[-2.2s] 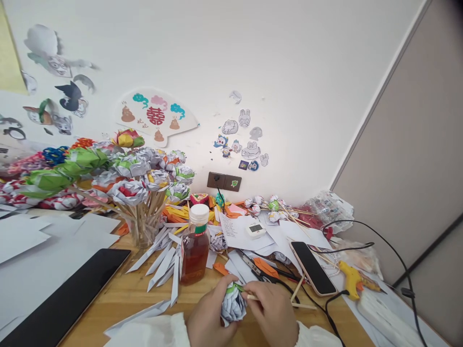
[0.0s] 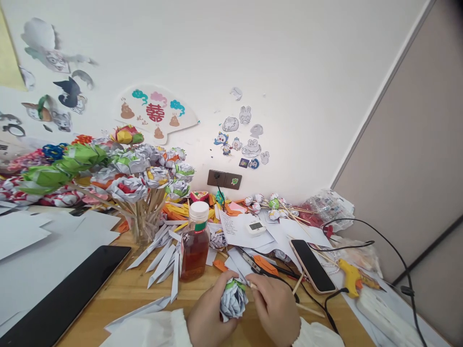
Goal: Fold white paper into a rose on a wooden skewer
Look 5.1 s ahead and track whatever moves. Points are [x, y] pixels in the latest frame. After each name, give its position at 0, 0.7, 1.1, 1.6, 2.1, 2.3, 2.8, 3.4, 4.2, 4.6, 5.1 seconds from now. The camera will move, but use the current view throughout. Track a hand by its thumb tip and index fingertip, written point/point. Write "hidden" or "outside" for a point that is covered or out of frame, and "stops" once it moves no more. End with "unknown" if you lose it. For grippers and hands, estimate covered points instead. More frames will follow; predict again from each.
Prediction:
white and green paper rose: [233, 300] [231, 294] [232, 294] [235, 306] [234, 305] [235, 305] [235, 307] stops
right hand: [256, 287]/[246, 282] [254, 292]/[240, 281] [257, 287]/[245, 281] [251, 297]/[244, 297] [250, 294]/[244, 290] [250, 293]/[243, 292] [250, 294]/[245, 297] [249, 291]/[243, 292] [248, 293]/[246, 297] [248, 291]/[242, 290] [248, 291]/[245, 294]

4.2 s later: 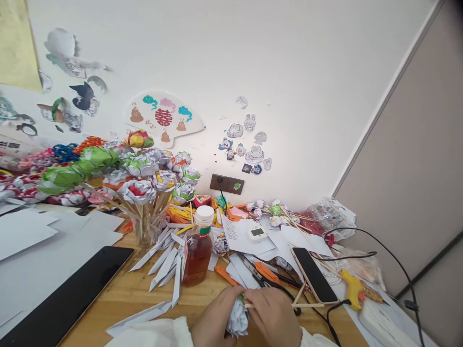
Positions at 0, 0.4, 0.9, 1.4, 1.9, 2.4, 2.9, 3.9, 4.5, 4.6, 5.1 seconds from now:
white and green paper rose: [237, 316] [237, 317] [237, 317] [236, 311] [237, 300] [233, 305] [236, 317] [238, 322] [239, 321] [239, 322] [242, 330]
left hand: [229, 333]/[247, 291] [229, 333]/[246, 290] [229, 334]/[246, 290] [229, 328]/[246, 287] [238, 323]/[239, 279] [233, 317]/[240, 281] [231, 330]/[250, 299] [228, 338]/[250, 300] [228, 336]/[249, 298] [229, 338]/[249, 300] [231, 344]/[255, 308]
right hand: [251, 301]/[248, 304] [250, 299]/[244, 297] [251, 298]/[246, 301] [256, 298]/[248, 289] [258, 293]/[248, 289] [256, 299]/[248, 294] [252, 308]/[247, 308] [249, 303]/[245, 301] [249, 306]/[244, 304] [249, 306]/[244, 304] [246, 309]/[251, 305]

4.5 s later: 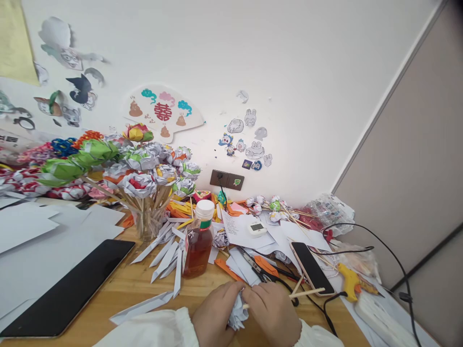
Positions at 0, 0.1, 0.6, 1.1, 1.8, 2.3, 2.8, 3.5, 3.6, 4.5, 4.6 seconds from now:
white and green paper rose: [238, 311] [238, 312] [242, 319] [237, 301] [242, 292] [241, 291] [239, 293] stops
wooden skewer: [284, 298] [284, 296] [282, 293] [281, 294] [282, 293] [287, 292] [284, 294] [292, 302] stops
left hand: [228, 325]/[248, 290] [229, 326]/[248, 292] [231, 332]/[254, 299] [229, 318]/[241, 278] [246, 321]/[245, 271] [235, 283]/[243, 269] [233, 282]/[246, 269] [236, 286]/[243, 270] [236, 286]/[242, 270] [237, 290]/[245, 274] [237, 290]/[245, 274]
right hand: [248, 297]/[244, 295] [249, 296]/[244, 295] [245, 299]/[250, 296] [252, 292]/[251, 296] [255, 291]/[247, 291] [261, 288]/[250, 285] [255, 289]/[249, 291] [254, 288]/[252, 289] [254, 288]/[251, 288] [254, 290]/[248, 291] [254, 291]/[247, 290]

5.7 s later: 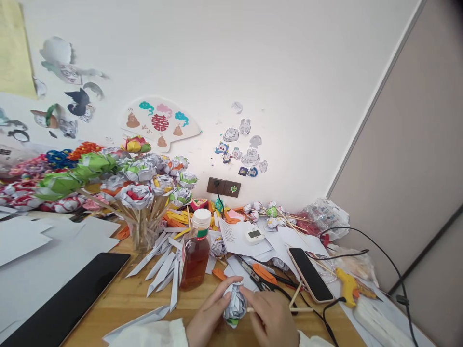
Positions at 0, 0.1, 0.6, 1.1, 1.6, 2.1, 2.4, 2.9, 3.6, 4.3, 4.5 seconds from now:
white and green paper rose: [234, 304] [234, 303] [234, 294] [235, 296] [234, 297] [236, 301] [235, 302] [237, 307] [235, 306] stops
left hand: [230, 293]/[238, 274] [229, 292]/[238, 274] [232, 290]/[235, 272] [233, 287]/[238, 274] [231, 287]/[238, 277] [232, 289]/[241, 278] [233, 289]/[241, 276] [235, 293]/[243, 281] [234, 291]/[242, 283] [229, 285]/[240, 278] [229, 284]/[240, 277]
right hand: [254, 308]/[240, 290] [253, 308]/[239, 289] [253, 312]/[238, 293] [252, 313]/[238, 297] [253, 315]/[237, 295] [257, 315]/[241, 294] [257, 313]/[239, 295] [255, 317]/[237, 300] [256, 319]/[238, 301] [258, 324]/[243, 303] [257, 324]/[242, 302]

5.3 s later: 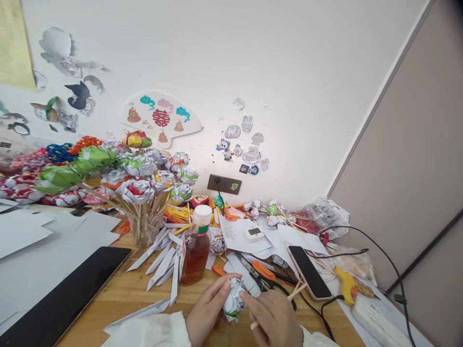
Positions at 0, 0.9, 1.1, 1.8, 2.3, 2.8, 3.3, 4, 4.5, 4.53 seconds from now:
white and green paper rose: [234, 299] [237, 311] [236, 310] [236, 310] [235, 305] [233, 303] [232, 300] stops
left hand: [230, 281]/[240, 274] [241, 294]/[248, 287] [241, 293]/[248, 287] [242, 293]/[248, 288] [236, 285]/[243, 284] [235, 283]/[243, 283] [233, 282]/[242, 280] [230, 278]/[239, 275] stops
right hand: [254, 319]/[240, 296] [252, 313]/[245, 318] [247, 313]/[244, 318] [246, 308]/[246, 309] [251, 315]/[244, 304] [250, 311]/[242, 301] [247, 312]/[240, 295] [249, 312]/[239, 288] stops

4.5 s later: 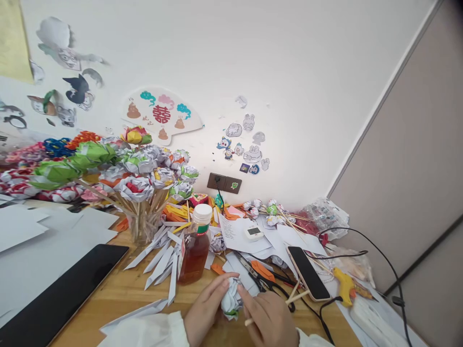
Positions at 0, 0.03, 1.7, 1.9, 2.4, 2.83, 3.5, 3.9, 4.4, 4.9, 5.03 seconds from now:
white and green paper rose: [231, 298] [232, 298] [232, 319] [232, 319] [232, 323] [231, 302] [233, 297] [232, 300] stops
left hand: [229, 280]/[237, 275] [228, 280]/[237, 275] [235, 284]/[242, 307] [237, 285]/[240, 306] [237, 288]/[242, 309] [230, 281]/[235, 288] [227, 287]/[237, 275] [239, 329]/[238, 269] [231, 328]/[236, 278] [236, 321]/[237, 279] [236, 321]/[238, 279]
right hand: [249, 315]/[239, 288] [250, 314]/[240, 287] [249, 315]/[245, 312] [250, 315]/[247, 314] [249, 317]/[242, 321] [251, 313]/[243, 306] [248, 309]/[240, 302] [246, 307]/[242, 308] [240, 311]/[239, 315] stops

